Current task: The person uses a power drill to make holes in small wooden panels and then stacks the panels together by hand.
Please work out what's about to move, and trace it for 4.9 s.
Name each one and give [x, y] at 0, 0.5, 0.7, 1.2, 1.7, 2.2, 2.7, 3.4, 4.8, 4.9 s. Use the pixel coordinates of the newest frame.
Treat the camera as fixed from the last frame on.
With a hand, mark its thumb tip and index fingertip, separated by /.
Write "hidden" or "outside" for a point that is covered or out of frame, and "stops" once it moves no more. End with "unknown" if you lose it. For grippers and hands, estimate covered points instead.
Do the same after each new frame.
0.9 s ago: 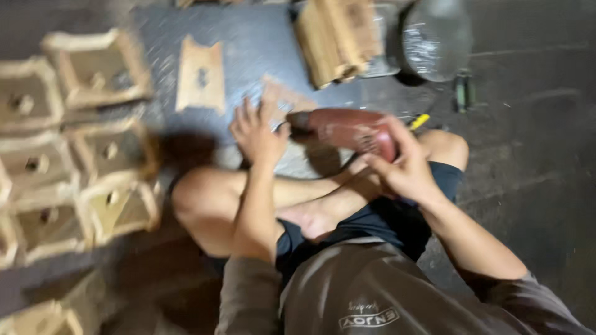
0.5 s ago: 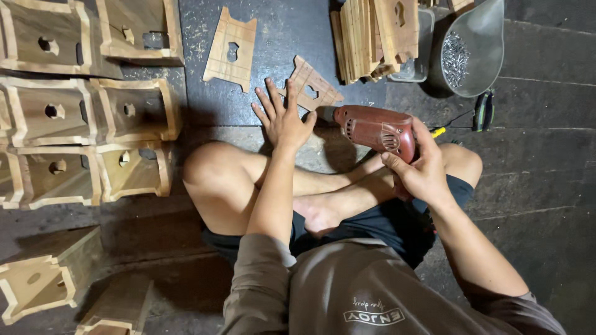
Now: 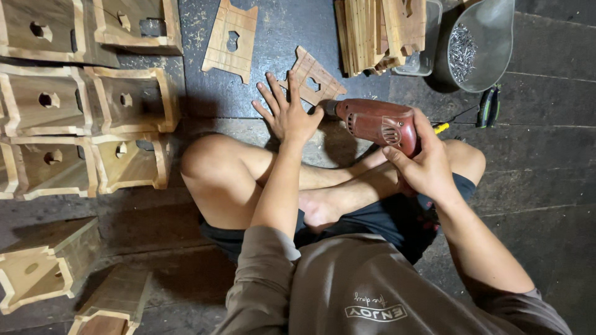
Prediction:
red power drill: [377, 124] [364, 116] [361, 114] [348, 90] [341, 89] [328, 88] [356, 98] [355, 106] [426, 146] [427, 146]
reddish wooden panel with cutout: [314, 82] [315, 80] [313, 79] [304, 76] [304, 75] [305, 72] [311, 79] [312, 81] [239, 40] [234, 35]
left hand: [321, 108]/[290, 73] [330, 112]/[291, 74] [329, 113]/[287, 75] [289, 93]/[277, 79] [293, 93]/[279, 81] [307, 100]/[284, 76] [307, 102]/[283, 75] [310, 103]/[284, 75] [261, 58]/[218, 26] [259, 58]/[212, 26]
right hand: [380, 147]/[404, 101] [371, 146]/[378, 90] [369, 143]/[378, 91] [366, 116]/[378, 59] [357, 115]/[366, 58] [341, 117]/[343, 57] [367, 126]/[376, 68] [371, 134]/[377, 77] [428, 172]/[461, 136] [430, 171]/[463, 133]

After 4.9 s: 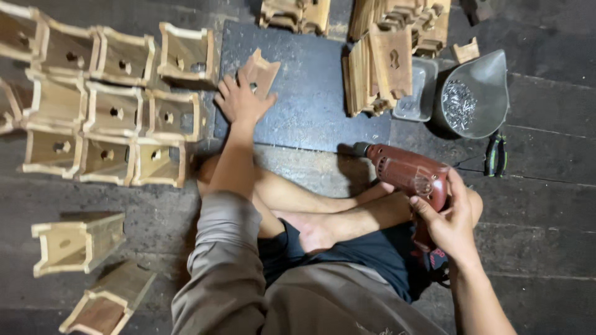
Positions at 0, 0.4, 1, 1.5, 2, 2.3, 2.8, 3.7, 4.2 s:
red power drill: [410, 173] [402, 180] [394, 189] [396, 182] [373, 167] [368, 163] [362, 162] [345, 150] [337, 118]
tan wooden panel with cutout: [392, 60] [392, 60] [377, 57] [306, 127] [320, 125] [321, 124] [320, 124] [319, 123] [316, 119]
left hand: [275, 98]/[241, 73] [329, 61]/[302, 43] [374, 87]/[374, 28] [303, 140]/[308, 123] [320, 153]/[307, 121] [318, 148]/[307, 119] [318, 148]/[308, 119] [314, 157]/[307, 119] [303, 127]/[295, 111]
right hand: [414, 196]/[442, 162] [407, 205]/[437, 173] [399, 212]/[420, 181] [402, 204]/[430, 172] [380, 189]/[402, 155] [370, 184]/[391, 150] [365, 182]/[386, 145] [351, 176]/[361, 132] [347, 136]/[359, 92]

